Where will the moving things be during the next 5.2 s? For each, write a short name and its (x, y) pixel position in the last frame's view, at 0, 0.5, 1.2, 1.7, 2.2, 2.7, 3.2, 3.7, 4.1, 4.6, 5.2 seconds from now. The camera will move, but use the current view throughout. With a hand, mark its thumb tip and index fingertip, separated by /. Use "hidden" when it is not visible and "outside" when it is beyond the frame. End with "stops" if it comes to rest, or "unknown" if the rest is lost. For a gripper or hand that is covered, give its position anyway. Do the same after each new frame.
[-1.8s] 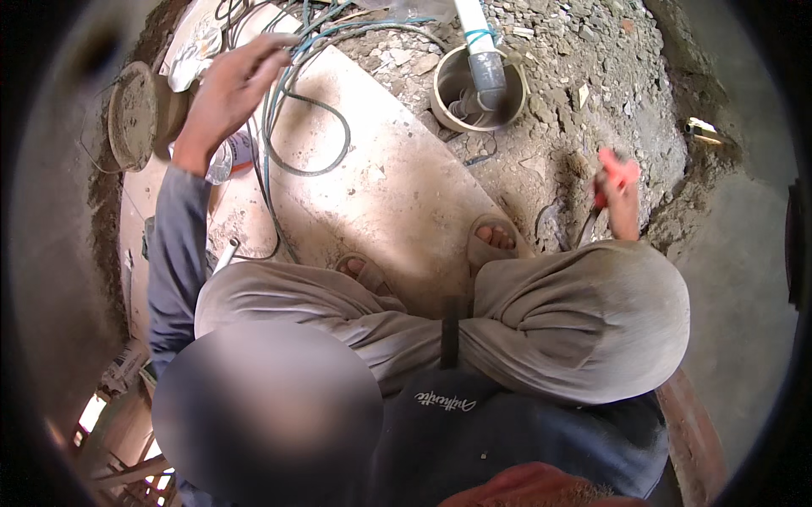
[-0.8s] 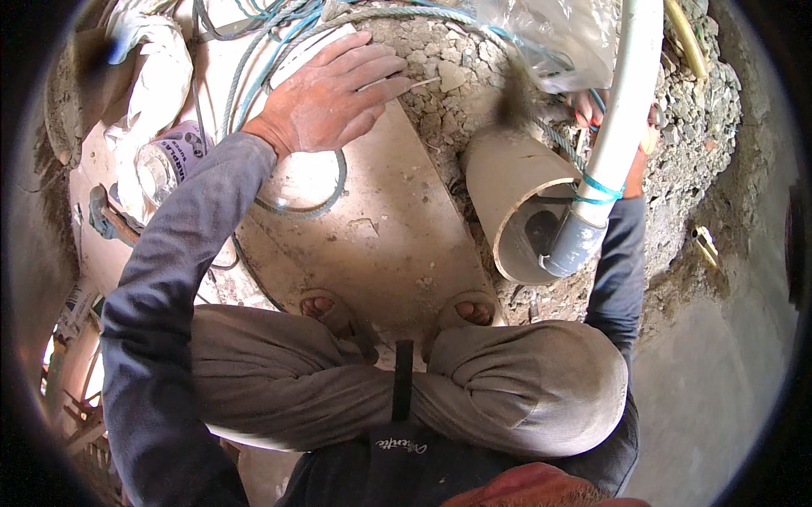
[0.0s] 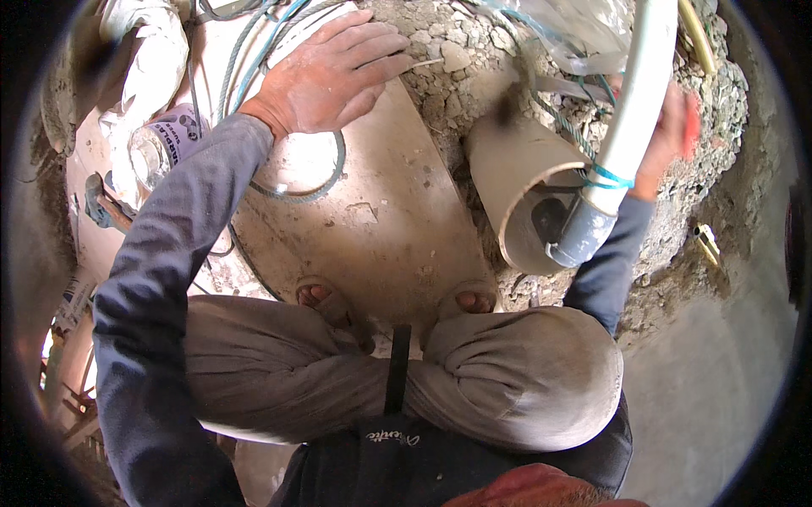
chisel with red-orange hand guard: (662, 112) (673, 140) (663, 140) (651, 149) (652, 149) (661, 125) (658, 154) (624, 163) (586, 118) (646, 204) (604, 214)
left hand: (371, 80)/(408, 55) (374, 80)/(414, 54) (366, 82)/(405, 56) (361, 79)/(402, 57) (361, 80)/(401, 56) (366, 76)/(407, 53) (375, 82)/(419, 49) (367, 78)/(399, 52) (365, 71)/(403, 46) (366, 75)/(402, 47) (363, 80)/(389, 41)
right hand: (659, 83)/(645, 92) (690, 112)/(682, 132) (679, 117)/(664, 120) (654, 126)/(646, 126) (656, 118)/(648, 131) (661, 89)/(660, 106) (659, 117)/(655, 120) (609, 133)/(612, 117) (611, 93)/(604, 95) (658, 184)/(655, 185) (609, 193)/(604, 193)

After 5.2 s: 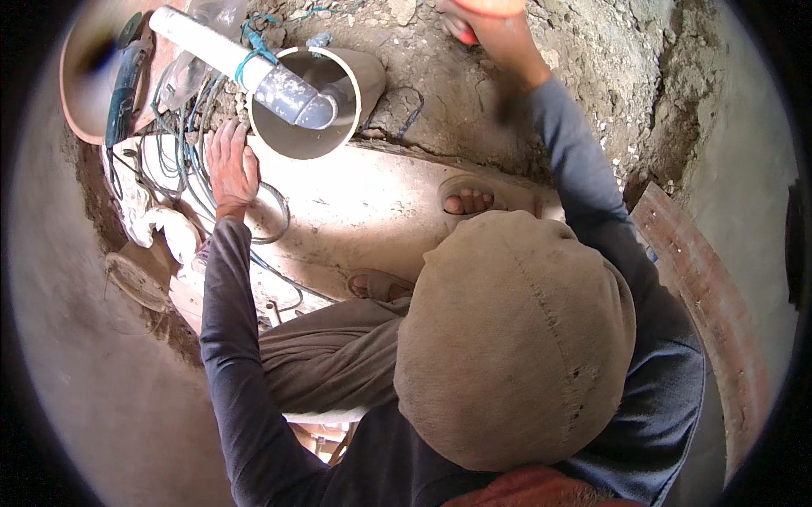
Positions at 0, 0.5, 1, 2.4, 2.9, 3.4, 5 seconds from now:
chisel with red-orange hand guard: (472, 20) (475, 68) (509, 52) (495, 101) (444, 137) (423, 154) (402, 165)
left hand: (248, 149)/(241, 120) (249, 140)/(246, 116) (284, 108)/(279, 98) (282, 92)/(280, 81) (281, 94)/(272, 80) (281, 98)/(274, 84) (285, 105)/(283, 96)
right hand: (441, 6)/(445, 9) (446, 48)/(457, 54) (490, 32)/(492, 23) (484, 86)/(492, 88) (429, 155)/(418, 132) (405, 169)/(387, 143) (402, 186)/(389, 169)

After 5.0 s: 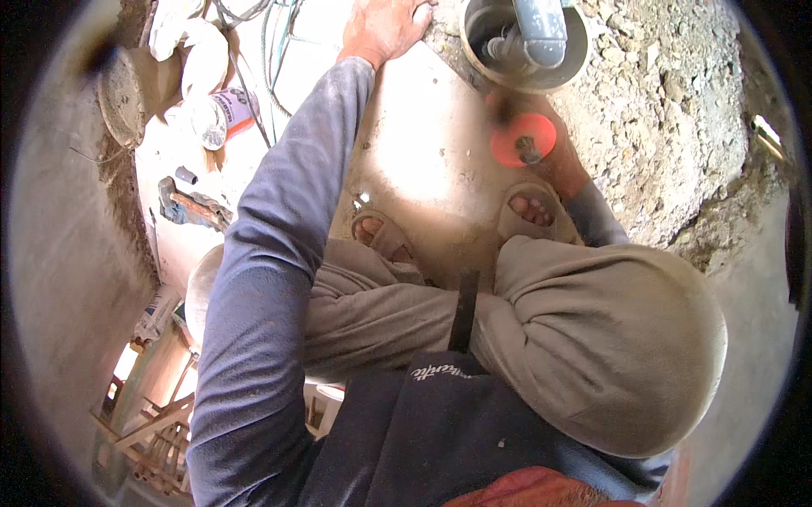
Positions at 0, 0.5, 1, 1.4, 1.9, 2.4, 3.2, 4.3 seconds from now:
chisel with red-orange hand guard: (518, 133) (521, 119) (636, 138) (626, 149) (623, 152) (650, 158) (646, 133) (632, 154)
left hand: (428, 6)/outside outside (439, 3)/outside (466, 6)/outside outside outside outside outside
right hand: (505, 152)/(501, 128) (502, 119)/(499, 100) (624, 130)/(628, 119) (614, 140)/(622, 133) (615, 143)/(622, 137) (652, 142)/(648, 131) (635, 119)/(644, 98) (634, 154)/(648, 149)

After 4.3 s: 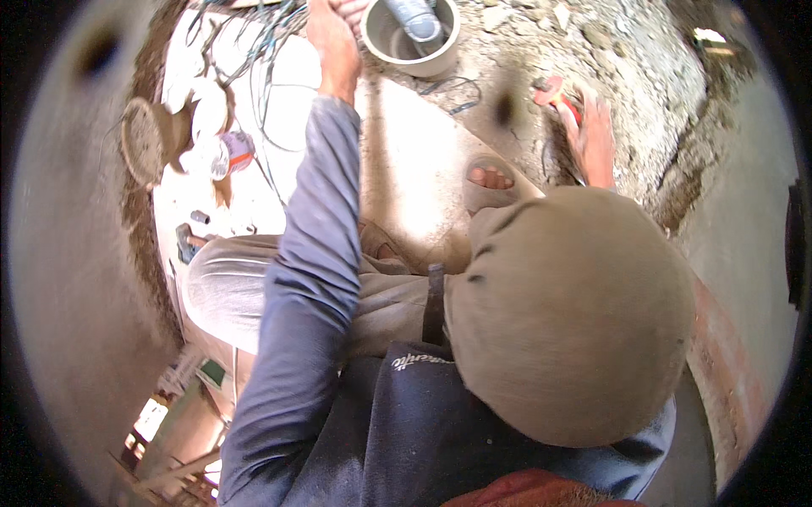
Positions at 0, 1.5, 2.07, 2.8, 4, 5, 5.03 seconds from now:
chisel with red-orange hand guard: (566, 109) (467, 103) (439, 96) (458, 99) (452, 97) stops
metal claw hammer: (567, 172) (567, 172) (567, 172) hidden (526, 110) (577, 98) (583, 100)
left hand: outside (481, 113)/(473, 90) (439, 111)/(441, 104) (478, 105)/(467, 89) (474, 98)/(458, 82) (474, 94)/(450, 76) (474, 93)/(450, 76)
right hand: (566, 107)/(581, 98) (584, 199)/(592, 187) (560, 251)/(568, 244) (572, 176)/(581, 161) (523, 132)/(534, 131) (544, 135)/(552, 134) (541, 135)/(550, 133)

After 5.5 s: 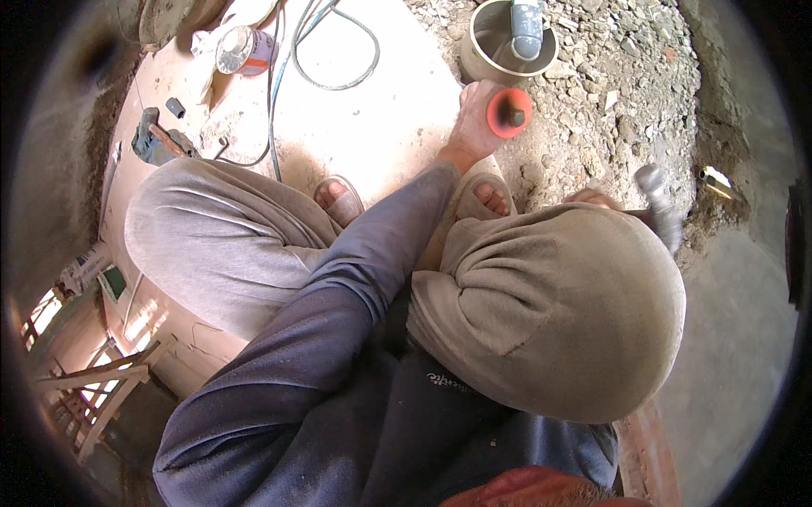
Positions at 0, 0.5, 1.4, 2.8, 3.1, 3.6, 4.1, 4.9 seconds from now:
chisel with red-orange hand guard: (506, 114) (499, 100) (448, 21) (455, 21) (429, 20) (452, 20) (449, 30) (451, 29)
metal claw hammer: (652, 213) (600, 150) (601, 46) (568, 4) (575, 88) (580, 111) (582, 9) (492, 39)
left hand: (517, 124)/(511, 99) (516, 101)/(511, 77) (464, 23)/(460, 9) (466, 29)/(469, 17) (443, 21)/(442, 10) (464, 25)/(462, 7) (468, 37)/(464, 18) (475, 37)/(473, 19)
right hand: (563, 187)/(560, 188) (580, 176)/(578, 182) (588, 90)/(574, 88) outside/(540, 1) outside outside (552, 6)/(545, 14) (497, 50)/(510, 63)

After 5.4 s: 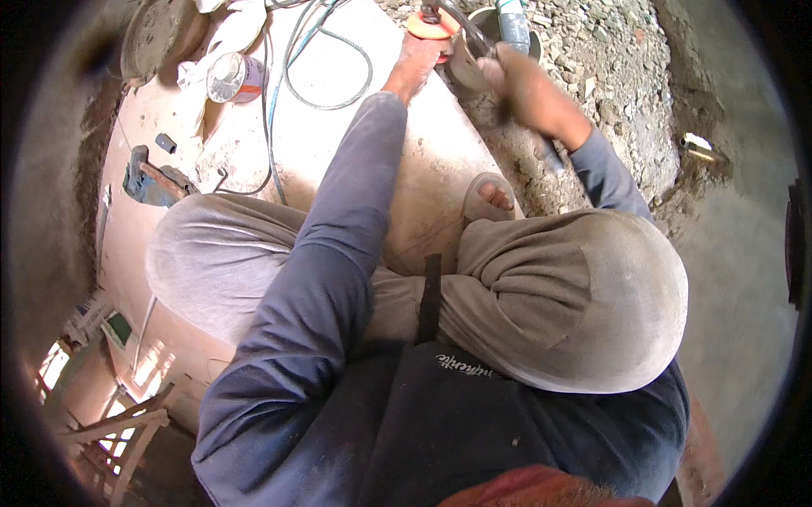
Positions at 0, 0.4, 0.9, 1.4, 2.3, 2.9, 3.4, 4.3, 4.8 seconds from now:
chisel with red-orange hand guard: (434, 41) (436, 35) (437, 42) (413, 38) (430, 40) (428, 37) (431, 31) (432, 37) (414, 27)
metal claw hammer: (480, 46) outside (580, 39) (629, 36) (514, 24) (571, 119) (582, 129) (484, 45) (648, 32)
left hand: (455, 42)/(450, 28) (458, 37)/(449, 25) (456, 38)/(452, 30) (436, 43)/(429, 28) (445, 55)/(451, 39) (440, 59)/(448, 41) (440, 44)/(447, 29) (451, 46)/(454, 27) (432, 30)/(428, 17)
right hand: (487, 55)/(499, 57) outside (559, 59)/(552, 61) (595, 33)/(589, 26) (504, 53)/(518, 63) outside (579, 6)/outside (486, 61)/(497, 52) (623, 40)/(601, 49)

